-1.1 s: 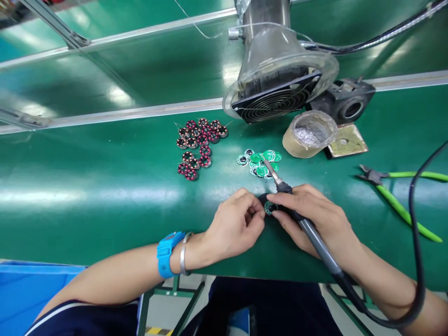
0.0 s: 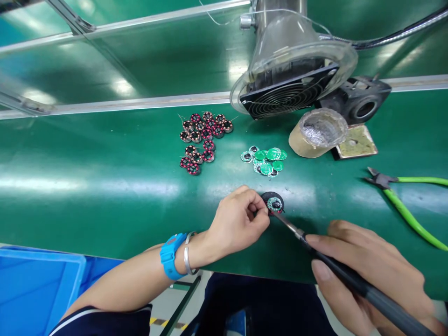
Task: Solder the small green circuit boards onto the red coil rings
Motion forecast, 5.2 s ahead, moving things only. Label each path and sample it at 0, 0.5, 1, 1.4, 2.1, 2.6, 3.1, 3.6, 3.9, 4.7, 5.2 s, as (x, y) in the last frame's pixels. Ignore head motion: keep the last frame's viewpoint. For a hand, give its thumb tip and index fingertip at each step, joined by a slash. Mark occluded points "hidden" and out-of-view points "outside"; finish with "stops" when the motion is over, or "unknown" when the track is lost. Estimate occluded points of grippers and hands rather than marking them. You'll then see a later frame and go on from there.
soldering iron: (354, 282) (346, 278) (363, 279) (350, 279) (351, 284) (354, 247) (317, 224) (323, 221) (310, 221) (315, 230) (314, 229)
red coil ring with green circuit board: (274, 204) (274, 205) (274, 204) (274, 204) (275, 204) (274, 205) (278, 207) (280, 208) (275, 208) (234, 212) (233, 213)
red coil ring: hidden hidden hidden hidden hidden hidden hidden hidden hidden (206, 157) (228, 170)
left hand: (262, 213)/(262, 216) (261, 212)/(262, 215) (261, 212)/(262, 215) (261, 212)/(262, 215) (262, 213)/(262, 215) (261, 213)/(262, 216) (265, 214)/(265, 211) (268, 214)/(273, 208) (266, 212)/(272, 207) (230, 219)/(234, 202) (228, 181)/(224, 170)
right hand: (322, 255)/(308, 245) (317, 254)/(305, 242) (328, 256)/(317, 243) (319, 255)/(306, 244) (321, 259)/(307, 250) (318, 228)/(315, 209) (287, 213)/(278, 200) (284, 214)/(284, 199) (280, 214)/(274, 197) (286, 220)/(281, 202) (288, 217)/(282, 202)

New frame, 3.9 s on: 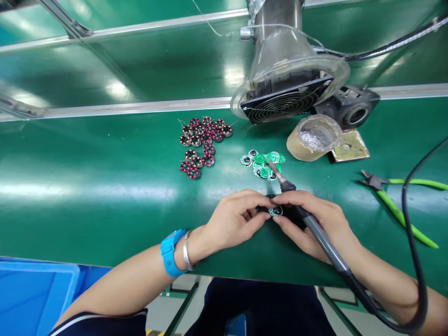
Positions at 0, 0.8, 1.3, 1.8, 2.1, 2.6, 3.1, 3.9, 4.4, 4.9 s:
soldering iron: (310, 222) (315, 231) (315, 230) (315, 223) (317, 224) (323, 222) (317, 222) (326, 220) (326, 215) (303, 208)
red coil ring with green circuit board: (275, 211) (235, 216) stops
red coil ring: hidden (207, 161) (229, 174) (267, 199) (275, 210) stops
small green circuit board: hidden hidden hidden hidden hidden hidden hidden (262, 167) (263, 173) (266, 180)
left hand: (267, 214)/(273, 210) (232, 223)/(235, 205) (229, 184)/(225, 174) (264, 205)/(279, 190) (269, 213)/(290, 198) (265, 208)/(272, 209) (259, 214)/(256, 220) (266, 177)/(269, 170) (258, 174)/(259, 173) (271, 177)/(259, 185)
right hand: (280, 216)/(275, 200) (287, 222)/(282, 205) (289, 219)/(283, 205) (297, 212)/(289, 199) (301, 212)/(292, 199) (306, 209)/(298, 196) (300, 213)/(293, 199) (295, 210)/(300, 198) (296, 199)/(298, 189) (279, 190)/(276, 184)

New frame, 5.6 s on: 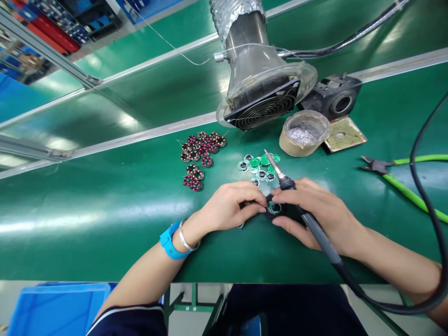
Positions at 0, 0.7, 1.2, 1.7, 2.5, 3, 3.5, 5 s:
soldering iron: (307, 217) (304, 221) (309, 236) (341, 233) (343, 262) (340, 261) hidden (308, 233)
right hand: (277, 219)/(274, 203) (284, 217)/(270, 205) (288, 222)/(274, 217) (307, 216)/(294, 201) (317, 249)/(304, 241) (315, 248)/(304, 240) unknown

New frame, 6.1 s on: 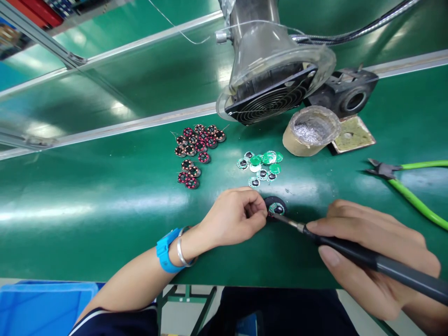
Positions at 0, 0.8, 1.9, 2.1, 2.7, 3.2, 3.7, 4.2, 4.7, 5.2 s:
soldering iron: (361, 254) (384, 247) (317, 223) (316, 240) (349, 241) (358, 257) (354, 256) (364, 242) (314, 231) (321, 222)
red coil ring: (277, 212) (278, 214) (282, 218) (279, 217) (280, 216) (276, 214) (274, 214) (274, 217) (279, 223) (290, 224)
small green circuit board: (277, 209) (278, 211) (281, 215) (278, 214) (280, 214) (276, 212) (274, 212) (274, 215) (279, 221) (290, 221)
left hand: (260, 216)/(263, 218) (262, 220)/(264, 215) (271, 217)/(269, 218) (266, 217)/(265, 219) (259, 217)/(263, 220) (258, 216)/(263, 219) (259, 216)/(262, 219) (258, 216)/(262, 219) (263, 217)/(266, 218) (270, 215)/(276, 217)
right hand: (324, 242)/(313, 234) (343, 231)/(333, 212) (287, 211)/(279, 203) (288, 219)/(276, 215) (310, 218)/(299, 201) (323, 241)/(313, 235) (320, 243)/(309, 236) (318, 223)/(310, 204) (287, 220)/(278, 205) (291, 220)/(284, 204)

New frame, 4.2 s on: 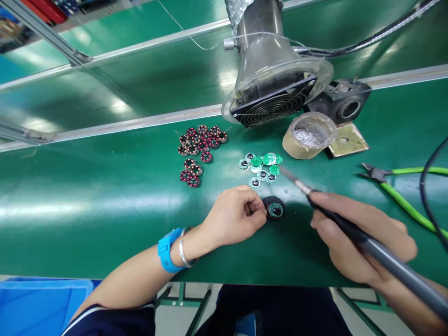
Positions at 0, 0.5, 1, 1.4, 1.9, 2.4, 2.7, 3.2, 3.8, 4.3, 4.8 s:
soldering iron: (357, 236) (311, 228) (318, 220) (308, 221) (307, 222) (312, 224) (309, 225) (324, 228) (325, 207) (327, 232) (311, 233)
red coil ring with green circuit board: hidden hidden hidden hidden hidden (244, 230) (244, 230) (208, 182) (189, 75) (165, 88) (165, 88)
red coil ring: (275, 212) (280, 216) (289, 217) (278, 213) (279, 213) (284, 214) (239, 229) (190, 183) (181, 74) (157, 92) (157, 92)
small green circuit board: (275, 210) (280, 214) (289, 215) (278, 212) (279, 212) (285, 212) (239, 227) (190, 180) (181, 71) (156, 89) (156, 89)
red coil ring: (193, 182) (193, 182) (193, 182) (193, 182) (193, 182) (193, 182) (193, 182) (193, 182) (193, 182) (217, 202) (238, 210)
red coil ring: (185, 176) (185, 176) (185, 176) (185, 176) (185, 176) (185, 176) (185, 176) (185, 176) (185, 176) (207, 196) hidden
left hand: (258, 215)/(262, 218) (262, 215)/(266, 217) (270, 214)/(275, 216) (268, 213)/(267, 213) (269, 218)/(274, 212) (264, 216)/(258, 210) (226, 221)/(223, 212) (220, 185)/(222, 176) (189, 98)/(180, 88) (220, 209)/(202, 190) (239, 214)/(247, 206)
right hand: (315, 220)/(308, 201) (286, 218)/(278, 203) (289, 218)/(283, 203) (282, 217)/(275, 201) (281, 217)/(274, 201) (296, 216)/(282, 204) (293, 216)/(281, 205) (298, 215)/(289, 201) (303, 210)/(295, 190) (297, 220)/(286, 205) (289, 218)/(278, 208)

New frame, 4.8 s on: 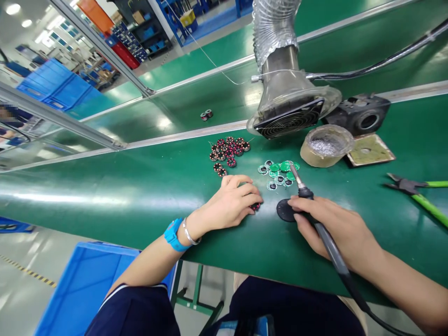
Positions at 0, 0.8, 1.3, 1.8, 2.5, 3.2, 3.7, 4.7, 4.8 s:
soldering iron: (321, 229) (322, 223) (318, 220) (319, 219) (334, 219) (336, 217) (330, 221) (320, 220) (320, 220)
red coil ring: (255, 206) (292, 208) (293, 206) (292, 208) (294, 208) (290, 208) (291, 206) (289, 210) (289, 210)
small green circuit board: (272, 186) (272, 186) (272, 186) (272, 186) (271, 185) (276, 197) (287, 200) (290, 208) (289, 207)
left hand: (256, 209)/(264, 203) (275, 203)/(283, 209) (285, 215)/(290, 216) (275, 206)/(284, 209) (274, 190)/(274, 184) (273, 203)/(283, 192) (289, 198)/(281, 188) (280, 211)/(281, 213) (281, 211)/(281, 212)
right hand: (302, 216)/(291, 205) (309, 215)/(295, 199) (297, 210)/(291, 199) (299, 216)/(291, 202) (302, 209)/(300, 199) (306, 208)/(299, 196) (300, 212)/(295, 202) (298, 216)/(287, 203) (299, 216)/(287, 203)

